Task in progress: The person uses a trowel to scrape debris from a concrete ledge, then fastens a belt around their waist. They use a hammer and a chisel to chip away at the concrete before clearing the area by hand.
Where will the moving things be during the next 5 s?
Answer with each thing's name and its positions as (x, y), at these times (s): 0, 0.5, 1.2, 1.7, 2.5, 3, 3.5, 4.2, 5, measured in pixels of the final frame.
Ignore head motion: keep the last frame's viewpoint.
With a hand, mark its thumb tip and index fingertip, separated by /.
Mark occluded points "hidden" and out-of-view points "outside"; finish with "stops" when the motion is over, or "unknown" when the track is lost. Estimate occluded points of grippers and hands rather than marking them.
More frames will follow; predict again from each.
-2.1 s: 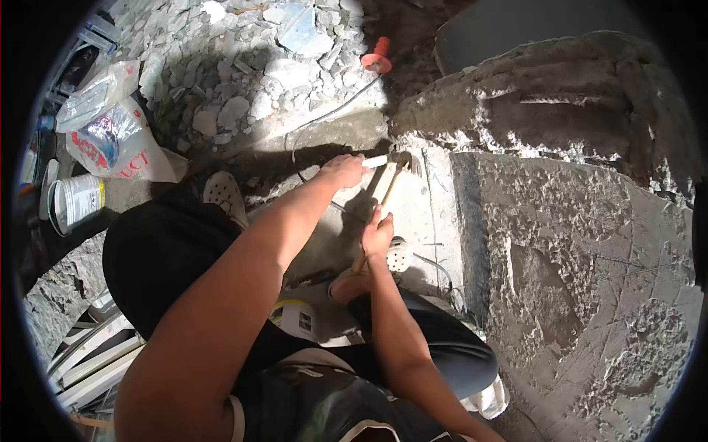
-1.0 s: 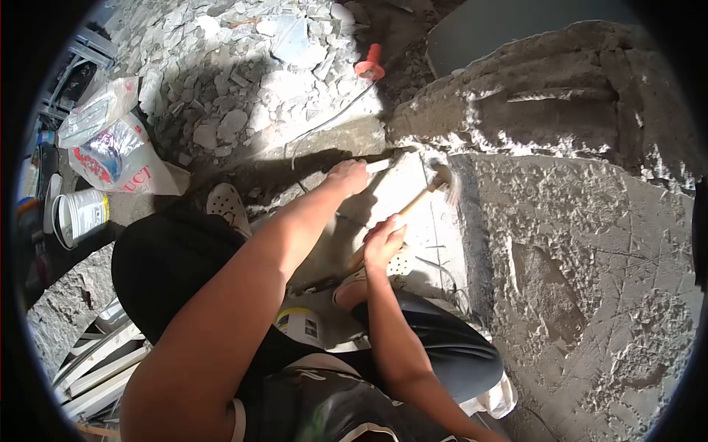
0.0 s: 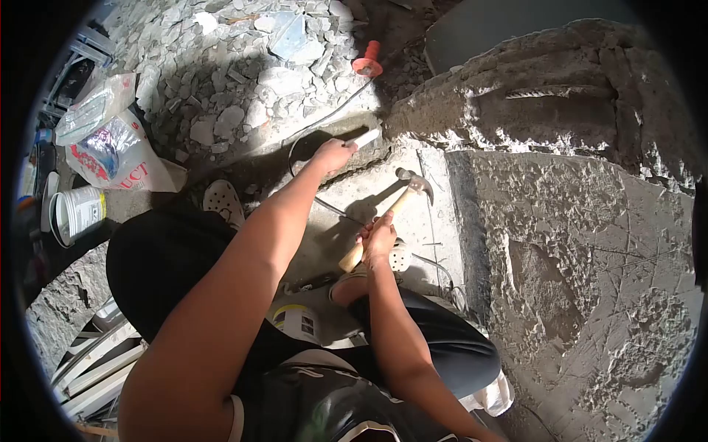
wooden-handled claw hammer: (394, 209) (394, 208) (390, 207) (389, 207) (387, 207) (388, 208) (406, 217) (415, 214) (414, 211)
flat metal chisel: (363, 139) (373, 151) (363, 152) (373, 154) (369, 155) (362, 152) (372, 178) (374, 178) (379, 177)
left hand: (356, 141)/(345, 157) (369, 160)/(356, 161) (363, 157)/(359, 171) (376, 163)/(372, 174) (369, 159)/(366, 179) (365, 161)/(352, 161) (379, 188)/(369, 174) (377, 180)/(366, 174) (382, 180)/(369, 176)
right hand: (391, 208)/(376, 217) (391, 208)/(381, 221) (385, 208)/(383, 223) (386, 205)/(380, 221) (381, 207)/(380, 221) (382, 207)/(379, 221) (391, 217)/(391, 222) (393, 215)/(394, 217) (394, 207)/(391, 213)

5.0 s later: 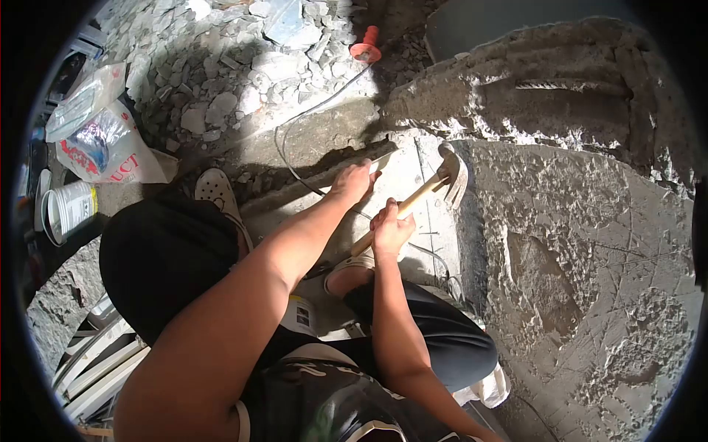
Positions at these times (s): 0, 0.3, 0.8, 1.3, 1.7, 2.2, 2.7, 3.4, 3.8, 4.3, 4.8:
wooden-handled claw hammer: (413, 200) (399, 197) (390, 197) (398, 196) (400, 194) (407, 199) (393, 190) (408, 199) (421, 204) (406, 196) (420, 201)
flat metal chisel: (376, 165) (381, 163) (380, 164) (382, 161) (383, 159) (379, 158) (381, 161) (385, 157) (389, 157) (387, 158) (392, 155)
right hand: (392, 196)/(389, 202) (379, 198)/(378, 205) (376, 199)/(376, 206) (379, 199)/(378, 206) (379, 200)/(382, 207) (381, 195)/(380, 202) (377, 196)/(378, 204) (381, 196)/(378, 204) (393, 194)/(390, 202) stops

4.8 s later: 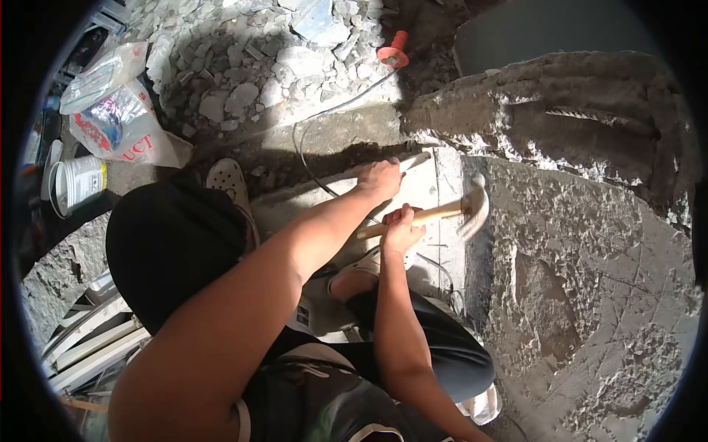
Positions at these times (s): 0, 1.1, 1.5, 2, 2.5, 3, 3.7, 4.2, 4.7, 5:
wooden-handled claw hammer: (434, 213) (443, 214) (423, 203) (416, 202) (415, 220) stops
flat metal chisel: (410, 164) (414, 159) (412, 158) (390, 149) (395, 146) (382, 135) (390, 145) (398, 148) (388, 144) (398, 152)
left hand: (403, 171)/(391, 163) (404, 169)/(394, 167) (403, 167)/(395, 164) (380, 156)/(371, 153) (392, 153)/(372, 148) (383, 140)/(362, 142) (388, 151)/(373, 159) (403, 153)/(397, 182) (394, 148)/(385, 176) (396, 159)/(377, 167)
right hand: (404, 202)/(402, 208) (422, 200)/(417, 207) (408, 201)/(408, 208) (400, 204)/(397, 207) (406, 216)/(403, 224) stops

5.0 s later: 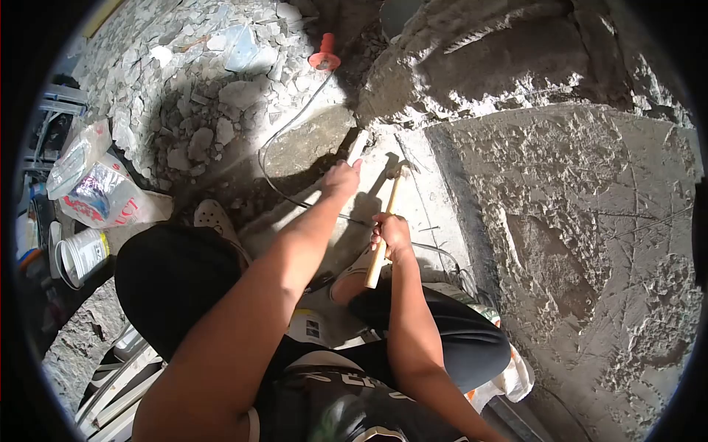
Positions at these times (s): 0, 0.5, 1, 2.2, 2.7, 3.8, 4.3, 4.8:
wooden-handled claw hammer: (388, 213) (389, 211) (384, 204) (384, 198) (383, 200) (384, 198) (383, 191) (391, 201)
flat metal chisel: (357, 149) (356, 150) (356, 152) (349, 139) (351, 155) (341, 140) (348, 149) (339, 132)
left hand: (356, 156)/(343, 169) (356, 159)/(339, 159) (354, 161)/(337, 160) (347, 148)/(336, 155) (348, 159)/(333, 157) (337, 142)/(322, 149) (345, 154)/(331, 154) (334, 140)/(325, 156)
right hand: (378, 214)/(378, 220) (380, 215)/(380, 222) (373, 207)/(372, 212) (369, 200)/(369, 204) (371, 200)/(372, 207) (371, 199)/(370, 204) (375, 188)/(371, 198) (383, 196)/(381, 210)

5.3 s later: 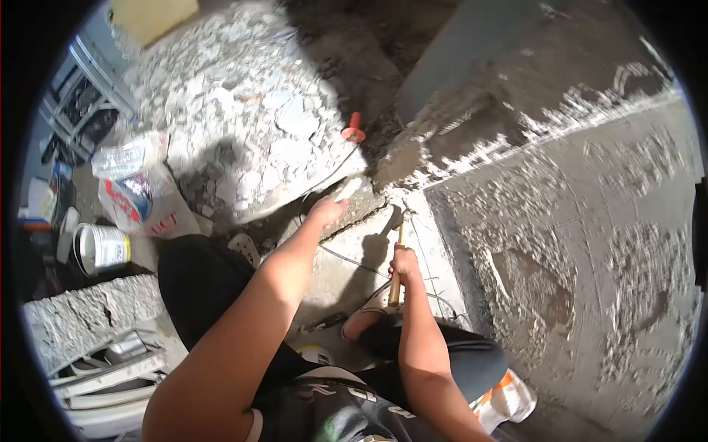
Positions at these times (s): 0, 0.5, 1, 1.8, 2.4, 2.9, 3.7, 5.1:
wooden-handled claw hammer: (399, 246) (409, 245) (425, 270) (425, 270) (425, 270) (425, 270) (425, 270) hidden
flat metal chisel: (347, 191) (352, 277) (390, 242) (307, 223) (446, 233) hidden hidden hidden
dark-handled metal trowel: (315, 326) (315, 326) (315, 326) (315, 326) (315, 326) (315, 326) (313, 312) (457, 268)
thin gray cable: (301, 213) (301, 213) (301, 213) (302, 205) (418, 210) (372, 216) stops
left hand: (348, 199)/(338, 212) (346, 281)/(335, 270) (380, 277)/(378, 255) (266, 223)/(264, 193) (254, 249)/(259, 212) (234, 254)/(240, 215) (226, 256)/(230, 213) (316, 218)/(299, 214)
right hand: (397, 239)/(394, 250) (416, 270)/(424, 266) (385, 244)/(386, 255) (306, 226)/(314, 223) (457, 248)/(458, 250) (351, 300)/(358, 286) (329, 316)/(333, 310) (472, 281)/(481, 299)

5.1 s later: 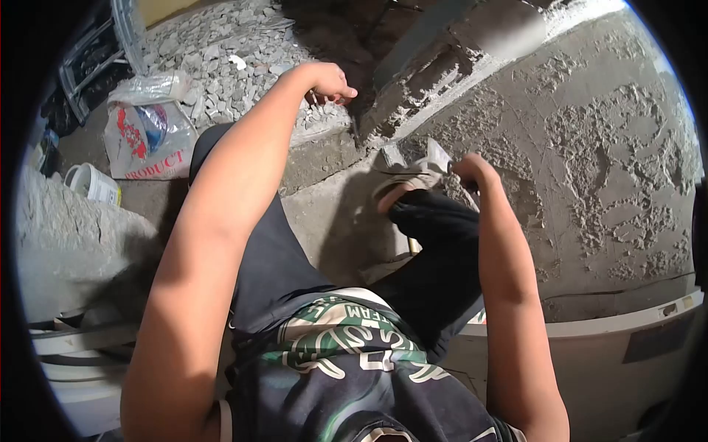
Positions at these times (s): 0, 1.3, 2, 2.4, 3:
dark-handled metal trowel: (440, 160) (333, 140) (346, 141) stops
left hand: (356, 92)/(340, 96) (271, 47)/(271, 45) (270, 67)/(266, 60) (291, 65)/(290, 62) (282, 68)/(277, 70)
right hand: (454, 166)/(463, 178) (326, 176)/(337, 162) (344, 166)/(353, 171) (350, 171)/(355, 164) (355, 164)/(360, 162)

